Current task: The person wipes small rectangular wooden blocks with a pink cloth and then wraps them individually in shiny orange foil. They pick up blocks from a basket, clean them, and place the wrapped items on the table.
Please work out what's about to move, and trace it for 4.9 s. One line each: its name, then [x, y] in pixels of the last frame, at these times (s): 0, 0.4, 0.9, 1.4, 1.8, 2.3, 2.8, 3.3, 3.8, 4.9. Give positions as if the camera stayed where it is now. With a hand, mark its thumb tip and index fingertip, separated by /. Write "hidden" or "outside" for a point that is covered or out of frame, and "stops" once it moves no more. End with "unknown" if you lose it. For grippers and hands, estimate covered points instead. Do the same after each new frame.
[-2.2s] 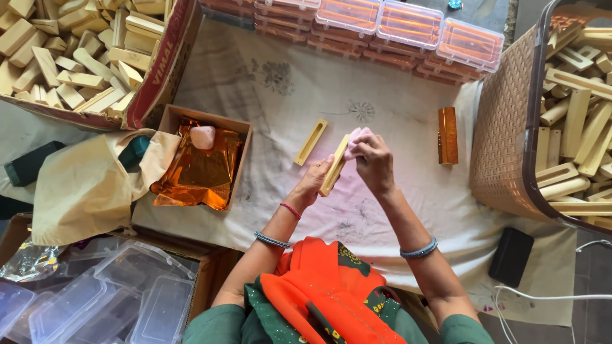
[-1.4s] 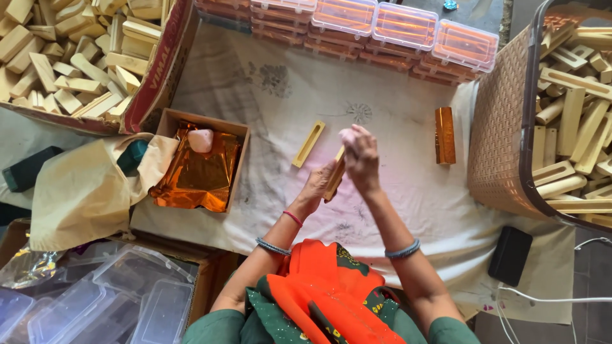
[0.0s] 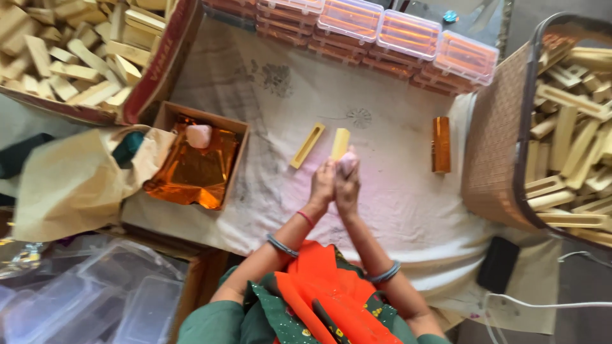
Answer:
wooden block with small holes: [339, 150] [330, 164] [354, 166] [376, 175] [345, 157] [334, 155] [335, 156] [359, 140] [342, 134] [342, 134]
slotted wooden block: [308, 145] [308, 145] [308, 145] [338, 168] [335, 166] [334, 166] [333, 167] hidden hidden hidden
pink cloth: [348, 162] [386, 194] [432, 199] stops
left hand: [334, 160]/[338, 162] [324, 162]/[334, 166] [350, 175]/[353, 172] [316, 164]/[323, 156] [317, 165]/[314, 148] [319, 171]/[318, 148] [319, 170]/[320, 153] [322, 176]/[323, 159] [288, 187]/[290, 176] [194, 155]/[191, 151]
right hand: [337, 162]/[350, 149] [382, 196]/[388, 187] [352, 190]/[361, 174] [378, 197]/[389, 188] [359, 177]/[363, 162] [351, 176]/[350, 158] [350, 177]/[348, 157] [367, 161]/[367, 142] [372, 181]/[393, 161] [219, 147]/[222, 155]

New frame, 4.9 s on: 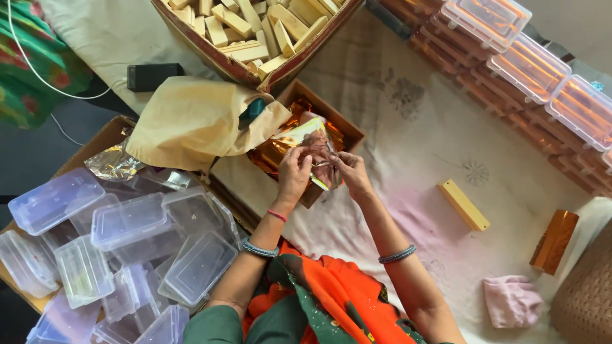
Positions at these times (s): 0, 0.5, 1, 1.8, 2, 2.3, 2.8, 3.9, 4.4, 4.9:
silver and orange foil sheet: [311, 148] [322, 169] [327, 168] [369, 141] [404, 160] [419, 202] [400, 211] [310, 206] [314, 209] [386, 228]
pale pink stone: [313, 131] [313, 131] [313, 131] [313, 131] [313, 131] [313, 131] [313, 131] [316, 124] [304, 153] [308, 153]
left hand: [310, 155]/[308, 148] [317, 153]/[310, 149] [325, 153]/[287, 130] [313, 179]/[310, 154] [312, 175]/[308, 159] [298, 138]/[299, 130] [366, 192]/[370, 185] [320, 135]/[314, 113] [305, 170]/[305, 133] [395, 188]/[387, 160]
right hand: [331, 155]/[329, 162] [329, 163]/[324, 163] [339, 162]/[338, 165] [421, 148]/[416, 144] [457, 170]/[452, 168] [463, 216]/[459, 213] [432, 210]/[430, 214] [322, 167]/[322, 155] [323, 167]/[324, 153] [421, 197]/[418, 197]

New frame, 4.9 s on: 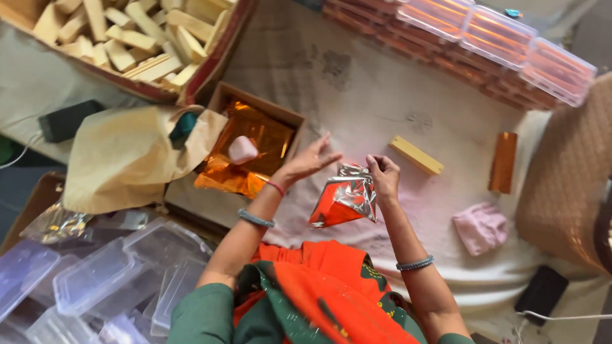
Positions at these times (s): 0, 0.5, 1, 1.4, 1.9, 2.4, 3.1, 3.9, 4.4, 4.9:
wooden block with small holes: [416, 155] [416, 155] [416, 155] [416, 155] [404, 150] [429, 156] [442, 168] [432, 156] [433, 157] [391, 154]
silver and orange foil sheet: [346, 197] [360, 182] [351, 178] [354, 179] [356, 170] [353, 176] [369, 180] stops
left hand: [339, 157]/[327, 131] [358, 168]/[359, 160] [341, 162]/[341, 156] [338, 153]/[333, 143] [360, 186]/[364, 163] [372, 191]/[368, 172] [380, 193]/[384, 168] stops
right hand: [369, 157]/[368, 158] [385, 165]/[384, 162] [389, 175]/[403, 168] [351, 188]/[355, 168] [401, 169]/[408, 154] [432, 171]/[440, 155] [392, 179]/[395, 167] [435, 169]/[442, 157] [433, 170]/[441, 154] [398, 170]/[403, 153]

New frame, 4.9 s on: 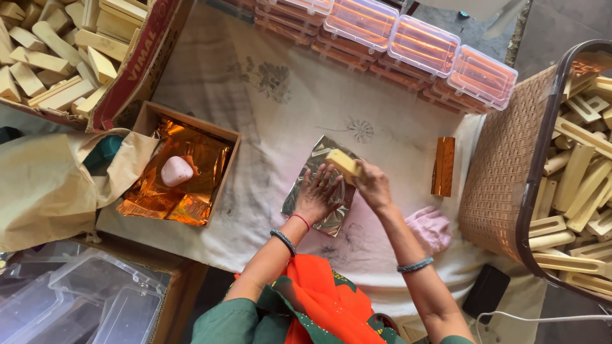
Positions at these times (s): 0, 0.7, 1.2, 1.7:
wooden block with small holes: [343, 162] [331, 164] [326, 167] [327, 168]
left hand: [341, 203]/[341, 175] [331, 212]/[332, 186] [331, 213]/[333, 186] [332, 219]/[331, 187]
right hand: [353, 177]/[357, 159] [340, 176]/[342, 159] [334, 179]/[333, 160] [337, 181]/[338, 163]

